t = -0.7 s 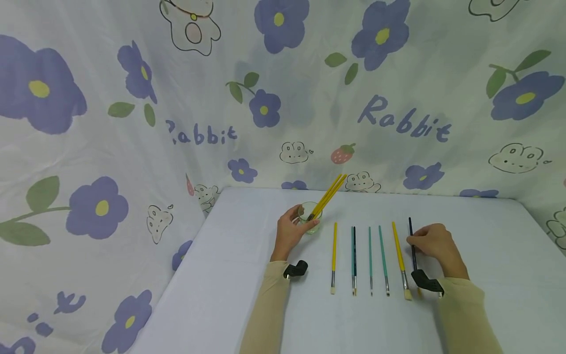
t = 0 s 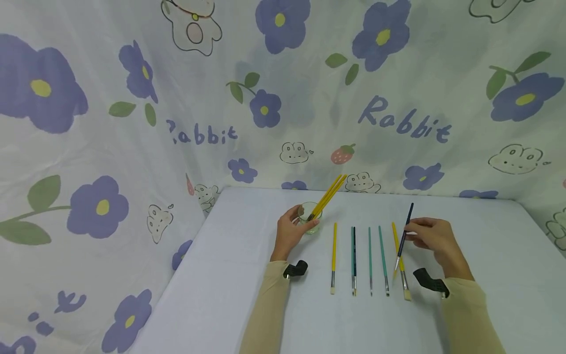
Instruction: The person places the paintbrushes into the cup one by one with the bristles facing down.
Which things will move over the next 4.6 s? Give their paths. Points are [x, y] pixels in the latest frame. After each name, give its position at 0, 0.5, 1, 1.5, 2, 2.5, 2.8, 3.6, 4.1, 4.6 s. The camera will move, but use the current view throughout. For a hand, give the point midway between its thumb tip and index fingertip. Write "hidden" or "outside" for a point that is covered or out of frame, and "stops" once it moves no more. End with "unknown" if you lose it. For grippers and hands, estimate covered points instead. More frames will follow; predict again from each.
dark blue paintbrush: [402, 243] [384, 221] [367, 207] [360, 198] [351, 192] [340, 194] [335, 197] [329, 201] stops
right hand: [400, 225] [384, 209] [368, 200] [360, 192] [350, 187] [339, 189] [333, 190] [326, 196] [335, 195] [364, 200]

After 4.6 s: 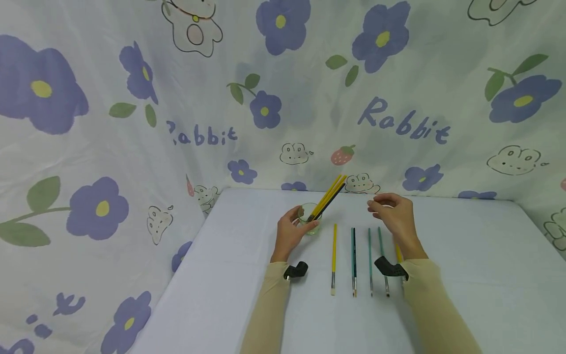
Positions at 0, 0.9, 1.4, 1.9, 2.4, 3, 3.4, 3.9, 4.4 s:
wide yellow paintbrush: [400, 257] [400, 257] [400, 257] [400, 257] [399, 261] [400, 259] [397, 251] [392, 243] [385, 227]
right hand: [363, 200] [392, 217] [392, 227] [391, 239] [390, 247] [390, 244] [390, 237] [388, 227] [384, 212]

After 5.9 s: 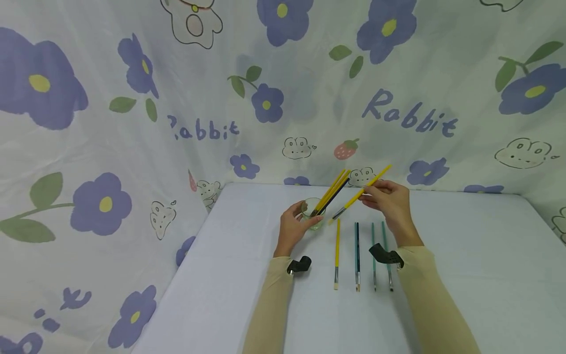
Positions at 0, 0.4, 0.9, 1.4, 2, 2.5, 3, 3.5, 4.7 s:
wide yellow paintbrush: [360, 194] [352, 188] [343, 186] [336, 193] [331, 198] stops
right hand: [359, 187] [351, 181] [342, 180] [334, 187] [330, 192] [341, 190] [362, 198] [375, 210] [379, 240]

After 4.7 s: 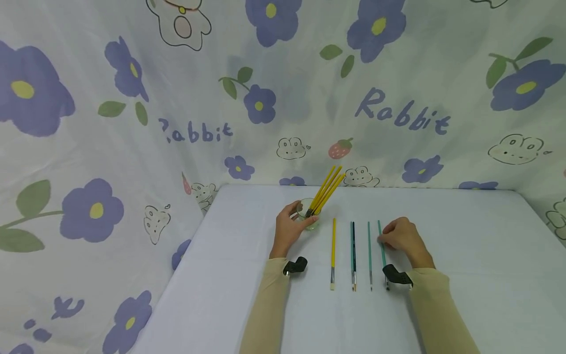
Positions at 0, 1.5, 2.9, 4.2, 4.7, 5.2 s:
teal paintbrush: [383, 255] [373, 247] [358, 208] [335, 193] [329, 197] [325, 200]
right hand: [374, 239] [369, 228] [362, 198] [335, 188] [328, 190] [324, 193]

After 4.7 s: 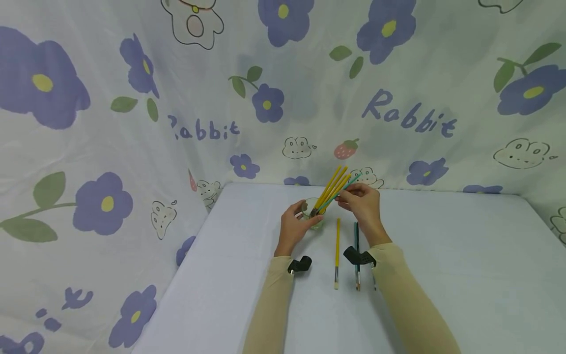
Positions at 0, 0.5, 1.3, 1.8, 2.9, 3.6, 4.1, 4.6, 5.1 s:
thin teal paintbrush: [374, 257] [374, 257] [374, 257] [374, 257] [374, 257] [381, 259] [380, 255] [375, 244] [373, 231]
right hand: [334, 190] [330, 192] [349, 192] [364, 201] [369, 238] [370, 246] [371, 240] [371, 224] [373, 215]

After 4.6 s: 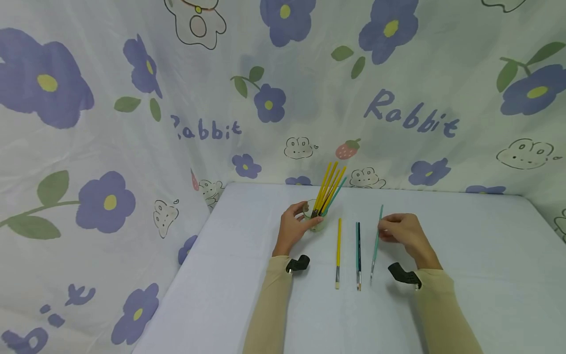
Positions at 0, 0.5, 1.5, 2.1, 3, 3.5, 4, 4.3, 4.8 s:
thin teal paintbrush: [376, 244] [374, 231] [359, 205] [349, 192] [336, 196] [333, 199] [335, 204] stops
right hand: [373, 224] [375, 215] [363, 195] [348, 186] [332, 190] [328, 195] [344, 193] [355, 195] [360, 211]

